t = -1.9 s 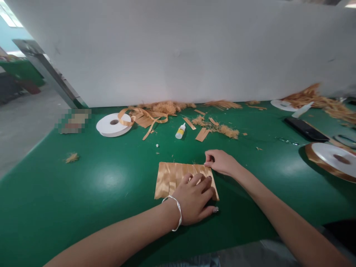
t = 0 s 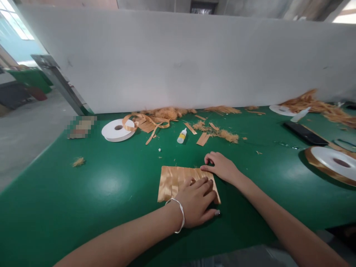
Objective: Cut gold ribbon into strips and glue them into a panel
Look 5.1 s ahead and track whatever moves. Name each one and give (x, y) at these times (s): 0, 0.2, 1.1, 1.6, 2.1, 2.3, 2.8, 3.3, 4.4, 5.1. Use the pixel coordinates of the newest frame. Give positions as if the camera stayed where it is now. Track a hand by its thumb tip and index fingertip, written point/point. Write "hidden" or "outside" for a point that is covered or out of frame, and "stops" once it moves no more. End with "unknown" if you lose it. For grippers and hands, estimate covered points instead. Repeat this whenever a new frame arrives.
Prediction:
gold ribbon strip panel: (189, 185) (189, 185) (189, 185) (189, 185) (188, 184) (189, 184) (192, 183) (199, 186) (169, 190) (166, 197)
left hand: (220, 213)/(215, 196) (220, 213)/(215, 197) (169, 173)/(166, 163) (164, 171)/(162, 169) (165, 163)/(163, 167) (169, 161)/(167, 166) (180, 161)/(174, 165) (187, 170)/(182, 174) (147, 173)/(147, 177) (140, 173)/(140, 180)
right hand: (201, 166)/(207, 165) (200, 165)/(208, 166) (203, 166)/(202, 168) (203, 166)/(202, 168) (203, 168)/(203, 169) (202, 168)/(203, 169) (198, 173)/(195, 166) (202, 172)/(204, 173) (182, 172)/(180, 170) (186, 172)/(182, 168)

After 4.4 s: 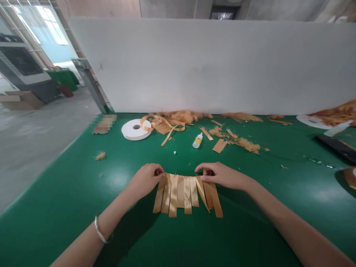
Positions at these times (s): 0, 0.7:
gold ribbon strip panel: (186, 193) (190, 200)
right hand: (200, 176)/(196, 174) (208, 177)/(202, 172)

